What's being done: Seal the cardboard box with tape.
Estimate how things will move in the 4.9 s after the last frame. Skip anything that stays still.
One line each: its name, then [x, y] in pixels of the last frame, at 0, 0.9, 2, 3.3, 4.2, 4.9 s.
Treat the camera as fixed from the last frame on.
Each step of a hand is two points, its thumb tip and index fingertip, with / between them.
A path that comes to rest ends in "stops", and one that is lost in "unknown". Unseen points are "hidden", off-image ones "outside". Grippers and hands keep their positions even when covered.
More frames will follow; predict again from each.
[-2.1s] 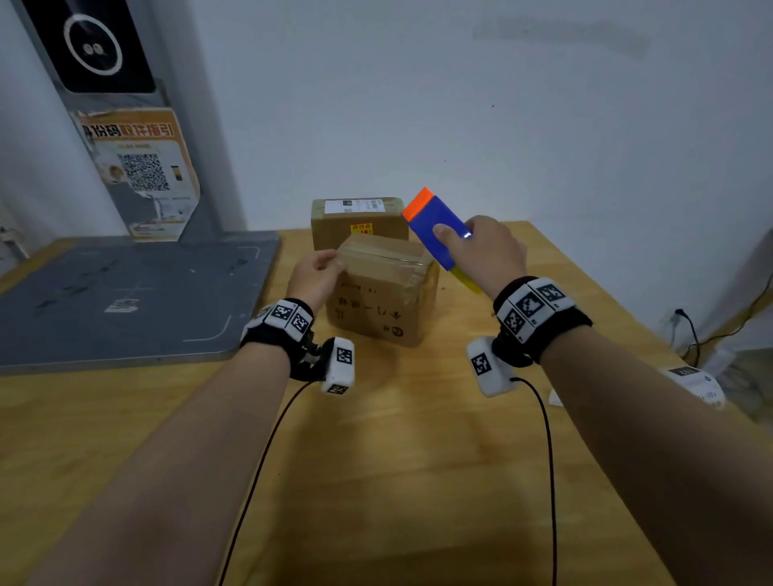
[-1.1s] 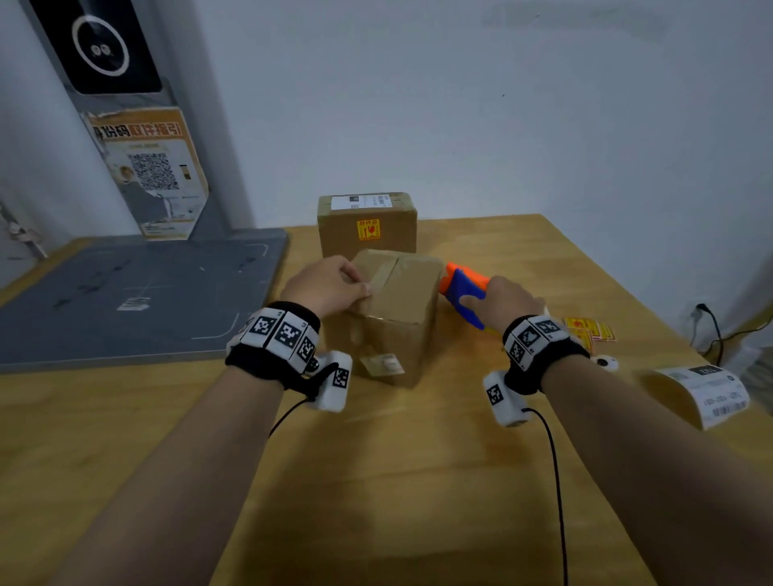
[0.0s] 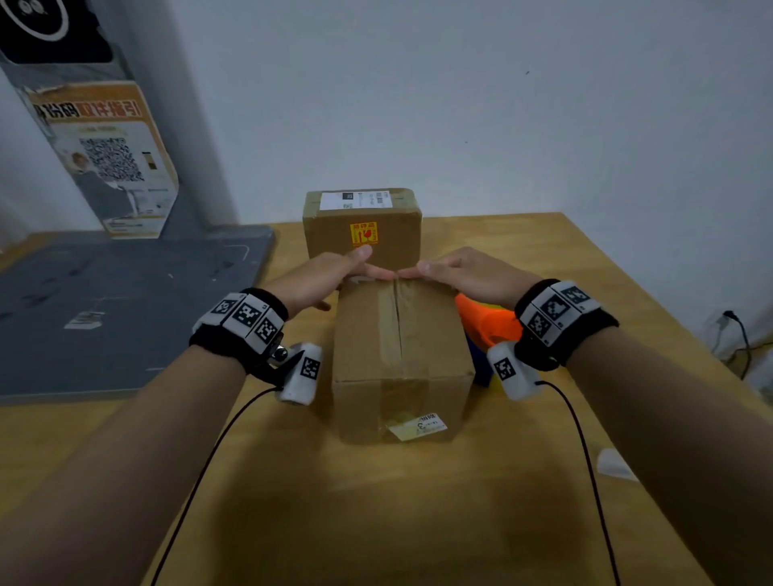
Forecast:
small taped cardboard box: [400, 356] [404, 360] [385, 327] [394, 379] stops
blue and orange tape dispenser: [486, 332] [486, 332] [510, 273] [457, 289] [459, 302] [469, 294]
left hand: [370, 239]/[395, 272] [367, 290]/[354, 269] [399, 302]/[395, 280] [362, 244]/[366, 282] [370, 284]/[365, 304] [374, 275]/[381, 279]
right hand: [416, 260]/[397, 270] [437, 282]/[428, 275] [520, 298]/[514, 295] [536, 319]/[477, 275] [536, 303]/[476, 285] [481, 276]/[492, 293]

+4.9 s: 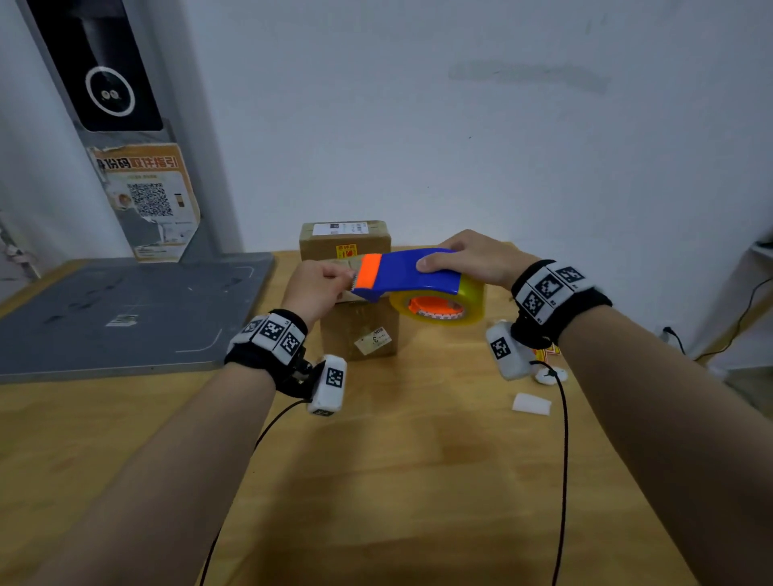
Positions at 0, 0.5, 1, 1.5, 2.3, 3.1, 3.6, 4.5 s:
small taped cardboard box: [360, 319] [360, 319] [360, 319] [360, 319] [332, 287] [321, 285] [322, 289] [321, 292]
blue and orange tape dispenser: [418, 285] [455, 286] [467, 286] [457, 288] [403, 300] [395, 309] [409, 313] [430, 322]
left hand: [350, 270]/[356, 273] [301, 276]/[309, 289] [305, 298]/[318, 312] [300, 296]/[307, 305] [299, 269]/[301, 260] [337, 285]/[349, 279] stops
right hand: [413, 261]/[426, 276] [451, 280]/[468, 287] [459, 287]/[484, 287] [447, 286]/[473, 289] [390, 289]/[413, 304] [386, 299]/[401, 311] [403, 303]/[418, 317] [416, 316]/[445, 326]

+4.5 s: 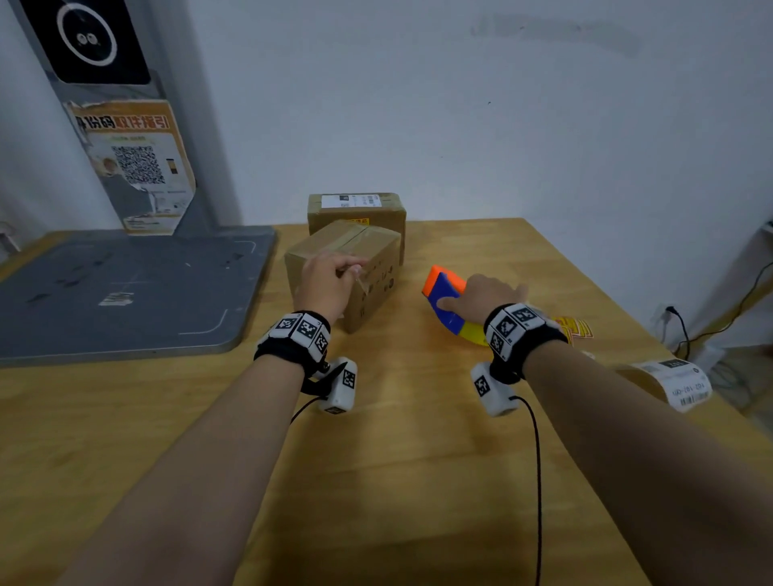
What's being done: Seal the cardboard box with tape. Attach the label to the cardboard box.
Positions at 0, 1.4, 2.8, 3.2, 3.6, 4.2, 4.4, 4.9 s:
small taped cardboard box: [347, 272] [362, 274] [359, 281] [354, 288] [354, 289] [357, 281] stops
blue and orange tape dispenser: [454, 303] [465, 314] stops
left hand: [357, 262]/[367, 256] [334, 261]/[327, 273] [314, 280]/[319, 284] [315, 236]/[294, 246] [334, 260]/[331, 271] [362, 247]/[362, 226] [431, 259]/[445, 276] [516, 312]/[532, 324]
right hand: [439, 297]/[471, 309] [380, 259]/[396, 264] [409, 288]/[399, 285] [390, 264]/[394, 271] [396, 254]/[393, 275] [464, 302]/[466, 319] [523, 326]/[533, 336] [610, 354]/[619, 345]

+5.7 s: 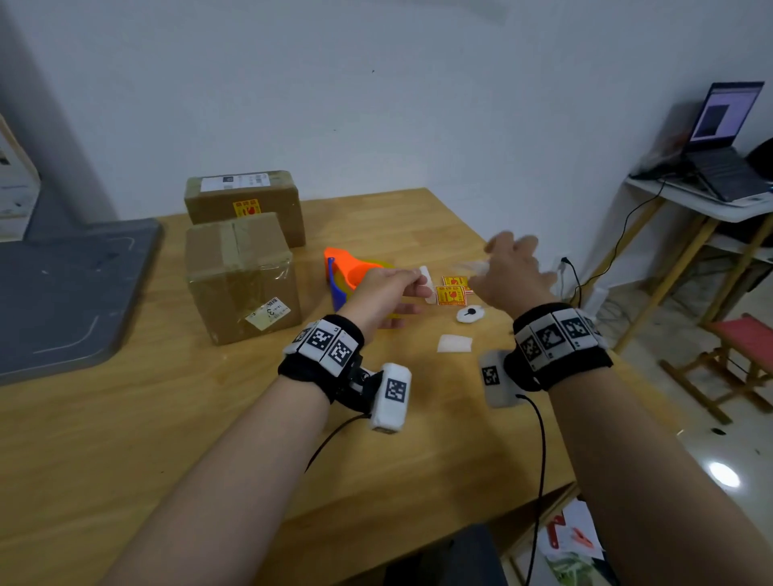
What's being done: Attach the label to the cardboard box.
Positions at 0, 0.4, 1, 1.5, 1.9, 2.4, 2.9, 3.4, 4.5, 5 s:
white shipping label: hidden [323, 236] [266, 269] [268, 284] [269, 300] [285, 289] [293, 291] [309, 279] [288, 279] [292, 281]
left hand: [414, 266]/[427, 280] [300, 247]/[304, 252] [219, 258]/[241, 260] [230, 261]/[246, 261] [236, 261]/[255, 264] [243, 270]/[245, 271] [244, 273]/[244, 277] [256, 299]/[264, 278] [248, 260]/[259, 253] [249, 259]/[261, 252]
right hand: [475, 283]/[492, 251] [317, 278]/[329, 243] [241, 262]/[241, 255] [245, 262]/[245, 259] [246, 262]/[249, 264] [283, 252]/[278, 258] [287, 261]/[299, 255] [289, 251]/[285, 256] [262, 253]/[254, 262] [262, 254]/[256, 265]

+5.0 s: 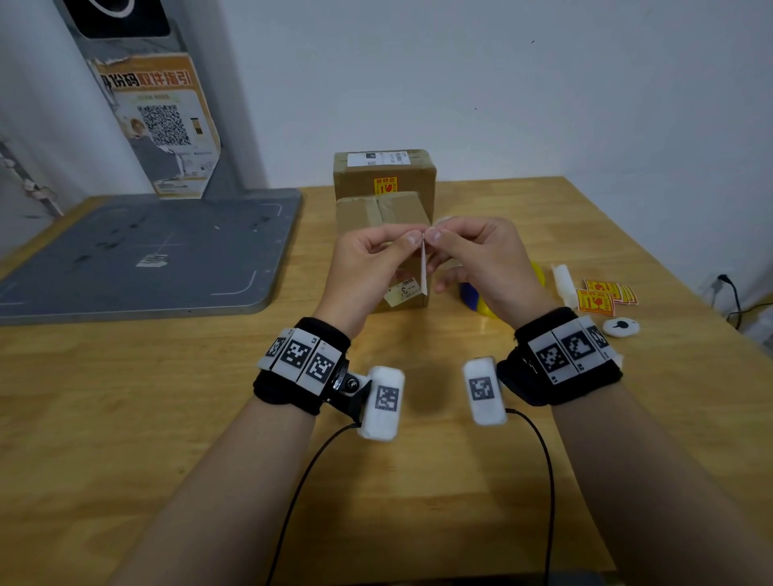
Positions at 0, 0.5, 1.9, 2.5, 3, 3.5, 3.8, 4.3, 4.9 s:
white shipping label: [424, 262] [423, 268] [452, 229] [487, 246] [415, 274] [417, 162] [405, 179] [397, 157] [388, 205]
white label backing paper: hidden hidden [554, 244] [565, 330] hidden hidden hidden hidden hidden
left hand: [413, 237]/[424, 231] [416, 242]/[426, 232] [398, 231]/[408, 230] [435, 237]/[442, 240] [394, 240]/[403, 248] [359, 195]/[370, 207] [377, 140]/[378, 135] [380, 120]/[383, 126] [377, 179]/[377, 173]
right hand: [428, 234]/[421, 244] [427, 238]/[423, 248] [599, 257]/[597, 263] [550, 254]/[551, 197] [444, 269]/[442, 257] [435, 146]/[434, 138] [414, 162]/[414, 150] [406, 195]/[402, 192] [406, 213]/[432, 200]

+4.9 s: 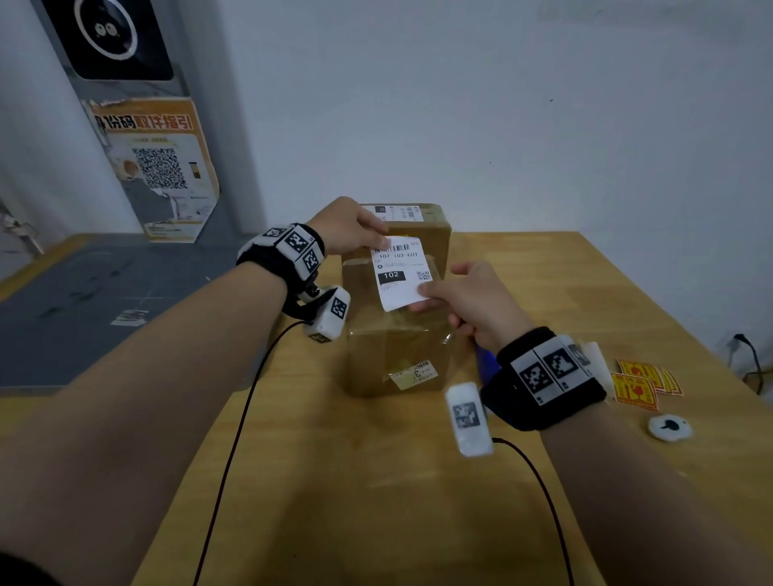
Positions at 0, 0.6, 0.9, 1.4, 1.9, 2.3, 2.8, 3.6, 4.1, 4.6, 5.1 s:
small taped cardboard box: [397, 326] [397, 326] [397, 326] [397, 326] [397, 326] [397, 326] [397, 326] [397, 326] [400, 342] [401, 387] [369, 353]
white shipping label: [401, 273] [394, 288] [395, 288] [396, 289] [399, 289] [398, 290] [402, 294] [399, 290] [398, 295] [397, 314] [366, 301]
left hand: [389, 243]/[388, 235] [384, 263]/[381, 256] [390, 262]/[384, 256] [389, 264]/[383, 257] [380, 269]/[372, 245] [387, 292]/[394, 303] [388, 264]/[394, 273] [402, 315]/[377, 276] [354, 308]/[372, 287] [400, 347]/[389, 350] [348, 334]/[384, 317]
right hand: [423, 287]/[452, 272] [408, 299]/[426, 278] [411, 301]/[424, 285] [409, 305]/[414, 296] [414, 299]/[424, 292] [409, 277]/[408, 289] [403, 268]/[392, 267] [408, 309]/[409, 274] [426, 309]/[414, 298] [399, 336]/[395, 360] [496, 352]/[492, 373]

